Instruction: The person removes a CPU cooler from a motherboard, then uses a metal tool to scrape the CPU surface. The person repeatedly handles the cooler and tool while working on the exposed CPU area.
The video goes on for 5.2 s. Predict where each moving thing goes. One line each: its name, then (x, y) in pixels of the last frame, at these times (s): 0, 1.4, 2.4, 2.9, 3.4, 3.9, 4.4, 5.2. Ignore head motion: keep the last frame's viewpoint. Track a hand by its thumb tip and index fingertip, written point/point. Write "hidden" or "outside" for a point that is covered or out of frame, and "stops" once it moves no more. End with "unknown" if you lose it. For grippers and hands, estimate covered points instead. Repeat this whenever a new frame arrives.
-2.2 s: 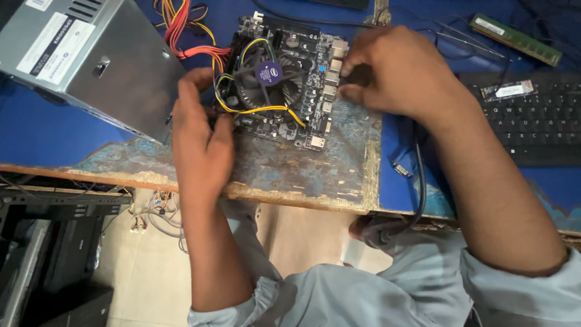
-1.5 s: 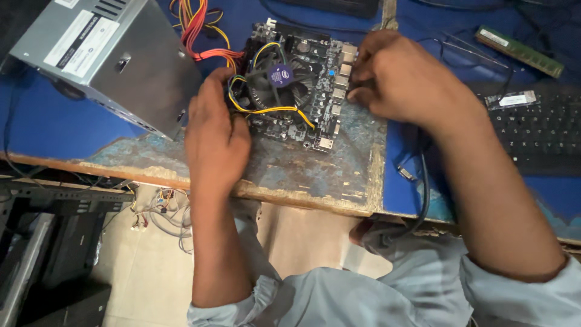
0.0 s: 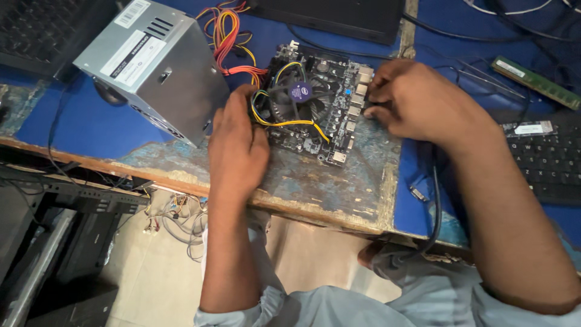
black motherboard: (310, 104) (311, 99) (314, 111) (314, 111) (314, 119) (311, 128) (315, 128) (316, 129)
black cable with silver USB plug: (368, 102) (423, 127) hidden hidden hidden hidden hidden hidden
black cable with black USB plug: (340, 52) (340, 52) (391, 58) (390, 58) (392, 60) (402, 62) stops
left hand: (255, 132)/(250, 86) (252, 127)/(250, 86) (250, 122)/(246, 91) (246, 110)/(245, 95) (236, 106)/(241, 96) (232, 106)/(239, 98) (226, 109)/(233, 102) (238, 130)/(233, 98)
right hand: (373, 118)/(374, 104) (410, 96)/(406, 81) (401, 98)/(388, 98) (360, 91)/(377, 90) (354, 103)/(388, 116) (353, 111)/(364, 137) (351, 106)/(341, 79) (344, 114)/(332, 76)

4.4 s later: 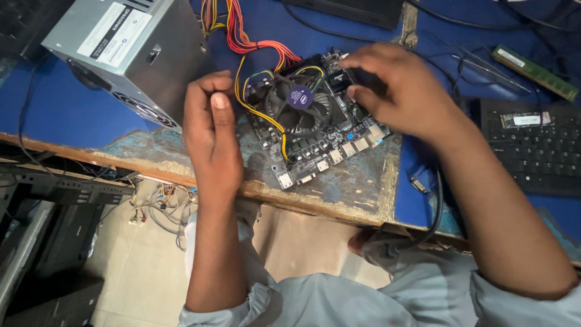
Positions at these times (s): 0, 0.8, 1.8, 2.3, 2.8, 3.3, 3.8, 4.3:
left hand: (219, 95)/(227, 87) (232, 118)/(226, 83) (229, 133)/(223, 83) (227, 133)/(226, 87) (232, 134)/(227, 84) (244, 135)/(233, 80) (244, 123)/(223, 87) (267, 131)/(229, 81)
right hand: (352, 96)/(343, 65) (344, 103)/(332, 63) (338, 109)/(325, 64) (337, 109)/(327, 62) (338, 110)/(325, 60) (333, 101)/(326, 59) (342, 109)/(339, 61) (341, 109)/(332, 63)

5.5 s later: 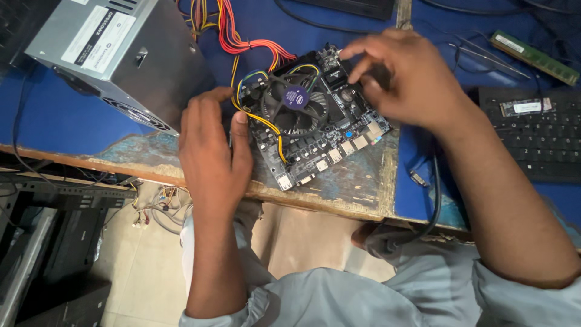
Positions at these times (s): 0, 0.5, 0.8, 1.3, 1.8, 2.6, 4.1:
left hand: (239, 111)/(229, 94) (240, 114)/(230, 95) (265, 121)/(227, 90) (245, 126)/(234, 119) (286, 165)/(290, 133) (299, 170)/(286, 172) (298, 166)/(285, 157)
right hand: (373, 85)/(353, 63) (373, 80)/(355, 75) (364, 92)/(348, 82) (319, 138)/(315, 88) (321, 151)/(303, 76) (319, 165)/(301, 64) (319, 162)/(300, 66)

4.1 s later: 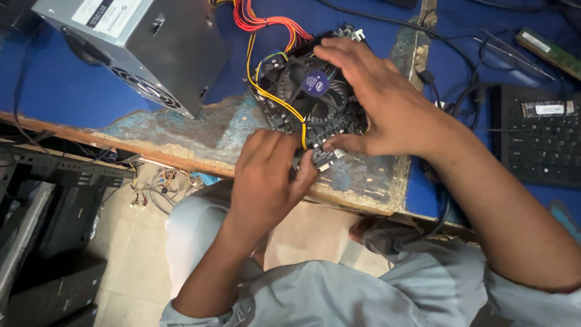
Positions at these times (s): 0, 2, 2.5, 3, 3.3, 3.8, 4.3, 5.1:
CPU cooler fan with purple label: (316, 84) (399, 7) (472, 19) (558, 33) (558, 40) stops
yellow and black power cable: (269, 95) (247, 87) (247, 85) (249, 87) (248, 88) (264, 100) stops
left hand: (311, 154)/(299, 144) (257, 90)/(245, 67) (248, 124)/(261, 83) (276, 147)/(281, 121) (286, 145)/(285, 130) (312, 159)/(305, 152) (307, 151)/(299, 147) (310, 156)/(303, 149)
right hand: (331, 152)/(321, 50) (392, 53)/outside unknown

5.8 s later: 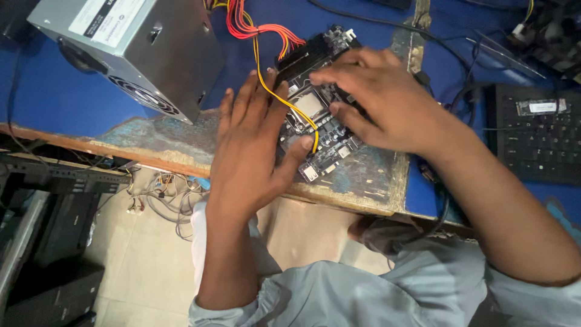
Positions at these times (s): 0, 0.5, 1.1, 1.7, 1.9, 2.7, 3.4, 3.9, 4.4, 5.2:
square silver CPU chip: (309, 104) (309, 104) (309, 104) (309, 104) (309, 104) (309, 104) (309, 104) (309, 104) (312, 111) (380, 78)
left hand: (305, 141)/(282, 86) (301, 141)/(283, 81) (299, 143)/(286, 73) (291, 121)/(274, 78) (291, 123)/(271, 83) (296, 133)/(280, 76) (298, 134)/(277, 80) (300, 134)/(278, 81) (299, 135)/(278, 81) (298, 134)/(287, 86)
right hand: (335, 112)/(316, 79) (329, 124)/(312, 74) (330, 113)/(324, 85) (344, 109)/(324, 84) (343, 110)/(321, 83) (323, 109)/(296, 74) (325, 117)/(295, 70) (324, 115)/(298, 67) (325, 121)/(310, 102) (427, 41)/(410, 23)

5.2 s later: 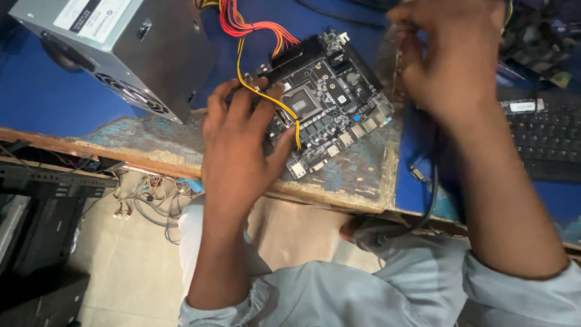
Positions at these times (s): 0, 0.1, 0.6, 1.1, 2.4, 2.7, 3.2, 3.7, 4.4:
CPU cooler fan with purple label: (536, 44) (536, 44) (536, 44) (536, 44) (554, 35) (551, 34) (569, 27) (566, 27) (496, 12)
square silver CPU chip: (369, 81) (376, 78) (406, 63) stops
left hand: (291, 135)/(279, 87) (291, 135)/(282, 96) (272, 116)/(257, 108) (260, 110)/(248, 102) (379, 302)/(395, 257) (283, 127)/(276, 138) (260, 102)/(258, 120) (216, 100)/(224, 112) (158, 126)/(172, 126)
right hand: (418, 44)/(401, 26) (431, 35)/(418, 15) (412, 59)/(410, 45) (424, 60)/(429, 58) (483, 45)/(523, 1) (501, 35)/(526, 1) (562, 12)/outside (508, 57)/outside (464, 78)/outside

